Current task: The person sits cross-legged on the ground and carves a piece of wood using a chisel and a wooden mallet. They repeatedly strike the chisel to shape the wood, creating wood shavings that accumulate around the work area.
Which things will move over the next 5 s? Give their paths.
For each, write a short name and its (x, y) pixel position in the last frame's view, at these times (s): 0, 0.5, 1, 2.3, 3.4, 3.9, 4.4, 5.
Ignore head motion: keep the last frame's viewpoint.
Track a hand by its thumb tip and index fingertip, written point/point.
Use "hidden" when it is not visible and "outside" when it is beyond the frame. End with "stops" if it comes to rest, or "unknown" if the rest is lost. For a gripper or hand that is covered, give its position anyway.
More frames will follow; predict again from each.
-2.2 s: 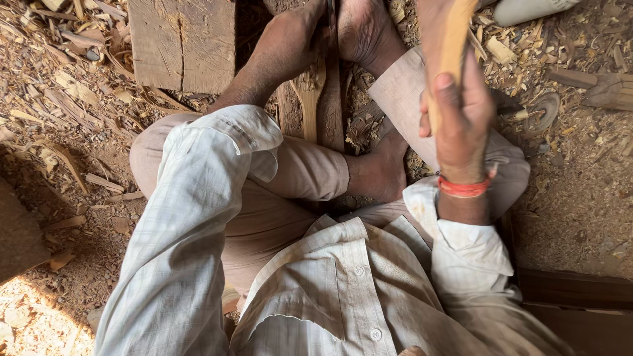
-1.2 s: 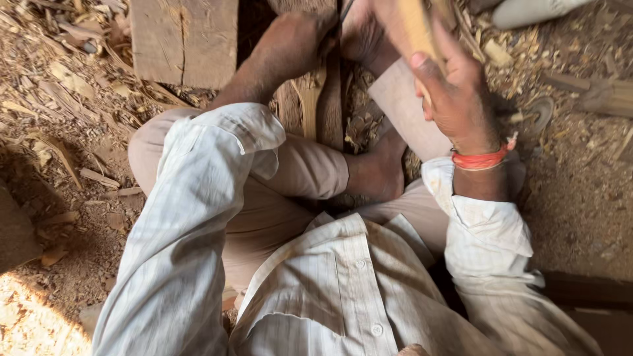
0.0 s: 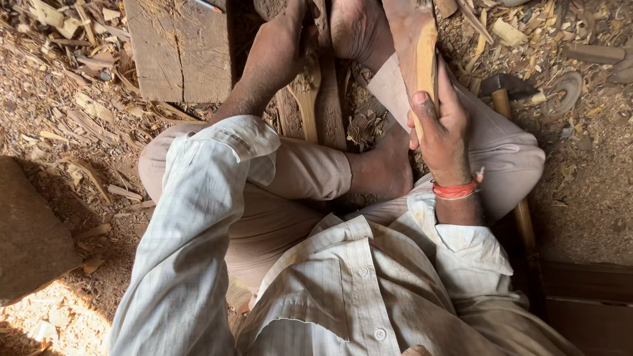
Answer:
wooden mallet: (416, 49) (404, 24) (372, 16) (399, 36) (377, 70) (430, 64) (373, 67) (397, 68)
dark metal chisel: (309, 25) (321, 19) (322, 14) (325, 27) (336, 102) (323, 75) (318, 71) hidden
left hand: (305, 39)/(301, 1) (312, 37)/(310, 10) (311, 44)/(308, 16) (321, 47)/(315, 30) (351, 128)/(360, 113) (348, 88)/(345, 85) (343, 84)/(343, 77) (319, 69)/(317, 67)
right hand: (418, 92)/(436, 52) (398, 44)/outside (392, 38)/outside (401, 71)/(425, 37) (380, 103)/(377, 112) (405, 107)/(402, 109) (367, 119)/(382, 110) (389, 106)/(388, 117)

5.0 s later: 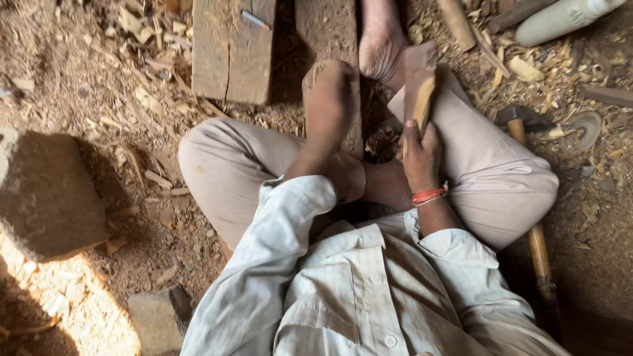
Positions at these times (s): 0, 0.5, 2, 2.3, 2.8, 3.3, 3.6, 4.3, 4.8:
wooden mallet: (419, 84) (402, 85) (346, 98) (350, 92) (416, 68) (425, 77) (462, 68) (428, 79) (477, 80)
thin silver chisel: (255, 20) (255, 20) (255, 20) (255, 20) (320, 78) (348, 73) (373, 68) (360, 66) (361, 66)
cracked rectangular wooden block: (233, 47) (227, 42) (257, 56) (260, 63) stops
left hand: (345, 77)/(344, 75) (271, 62)/(227, 50) (257, 76)/(243, 85) (296, 55)/(268, 50) (318, 70)/(299, 70) (314, 70)/(323, 45) (390, 73)/(384, 71) (379, 63)/(379, 52) (378, 66)/(377, 57)
right hand: (408, 119)/(406, 130) (395, 117)/(393, 124) (359, 133)/(372, 136) (357, 125)/(375, 123) (415, 96)/(409, 106) (421, 99)/(412, 108) (450, 94)/(436, 101) (427, 109)/(427, 110) (463, 104)/(451, 108)

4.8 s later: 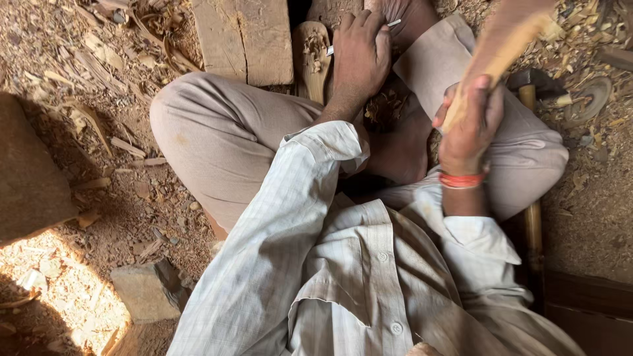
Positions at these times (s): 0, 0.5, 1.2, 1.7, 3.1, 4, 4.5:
wooden mallet: (494, 51) (453, 55) (479, 49) (469, 53) (493, 58) (509, 51) (496, 51)
thin silver chisel: (364, 36) (364, 36) (359, 38) (355, 38) (358, 44) (353, 40) (349, 36)
left hand: (381, 31)/(379, 20) (381, 30)/(380, 18) (388, 44)/(389, 36) (381, 27)/(379, 21) (376, 31)/(375, 18) (377, 25)/(378, 16) (363, 21)/(360, 9)
right hand: (476, 81)/(461, 83) (447, 86)/(441, 82) (462, 87)/(453, 86) (455, 91)/(446, 87) (461, 92)/(441, 100) (472, 102)/(471, 82) (457, 85)/(441, 89)

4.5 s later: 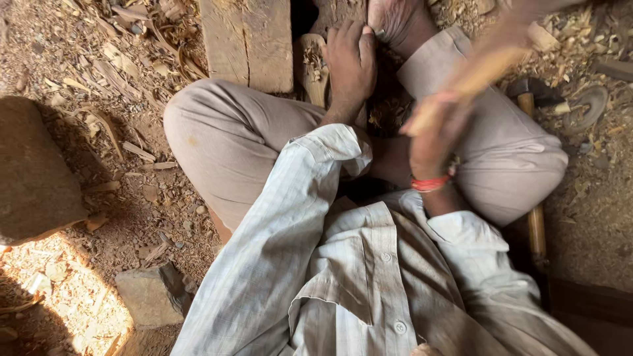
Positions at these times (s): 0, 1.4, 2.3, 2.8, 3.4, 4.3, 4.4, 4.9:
wooden mallet: (490, 61) (466, 53) (480, 50) (464, 50) (401, 53) (493, 54) (459, 64) (427, 60)
thin silver chisel: (352, 44) (353, 46) (350, 47) (356, 55) (350, 55) (356, 54) stops
left hand: (365, 31)/(362, 20) (374, 18)/(375, 16) (365, 26)/(360, 12) (379, 29)/(378, 30) (370, 28)/(368, 21) (374, 38)/(373, 40) (375, 31)/(373, 30) (371, 38)/(372, 42)
right hand: (454, 92)/(438, 96) (454, 100)/(449, 82) (459, 89)/(465, 68) (448, 96)/(441, 86) (402, 100)/(413, 74) (463, 96)/(461, 84) (435, 94)/(437, 91) (413, 104)/(415, 88)

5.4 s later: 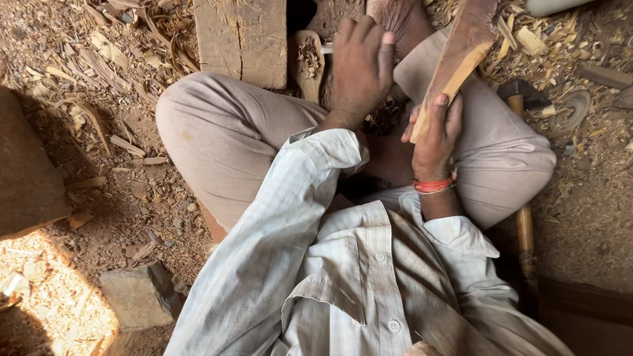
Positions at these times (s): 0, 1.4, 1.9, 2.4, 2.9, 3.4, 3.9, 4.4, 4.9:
wooden mallet: (461, 54) (399, 56) (462, 59) (456, 59) (478, 61) (396, 66) (443, 65) (445, 68) (425, 64)
thin silver chisel: (354, 47) (349, 64) (351, 56) (360, 64) (352, 61) (346, 68) (346, 61) (355, 62) (355, 49)
left hand: (384, 39)/(379, 44) (374, 33)/(370, 36) (371, 38)/(367, 49) (389, 44)/(383, 43) (375, 40)/(371, 59) (375, 45)/(368, 47) (368, 46)/(364, 59) (383, 30)/(379, 48) (369, 23)/(369, 44)
right hand: (444, 99)/(434, 91) (396, 103)/(393, 104) (439, 101)/(429, 94) (441, 101)/(429, 94) (444, 107)/(442, 91) (388, 113)/(390, 106) (423, 112)/(415, 108) (433, 106)/(422, 100) (407, 99)/(411, 88)

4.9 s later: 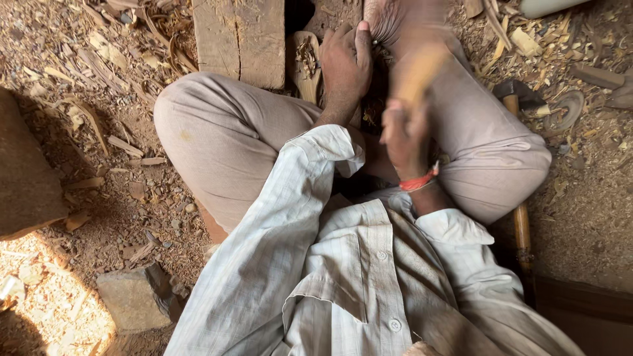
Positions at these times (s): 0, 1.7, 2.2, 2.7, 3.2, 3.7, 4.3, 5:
wooden mallet: (419, 64) (412, 53) outside outside outside outside (421, 11) outside
thin silver chisel: (350, 51) (297, 24) (296, 3) outside outside outside outside outside
left hand: (363, 25)/(364, 46) outside outside (289, 12)/outside (293, 14)/outside (305, 23)/(300, 11) (297, 15)/(285, 4) (300, 25)/(292, 4)
right hand: (402, 99)/(407, 89) (408, 93)/(401, 85) outside unknown

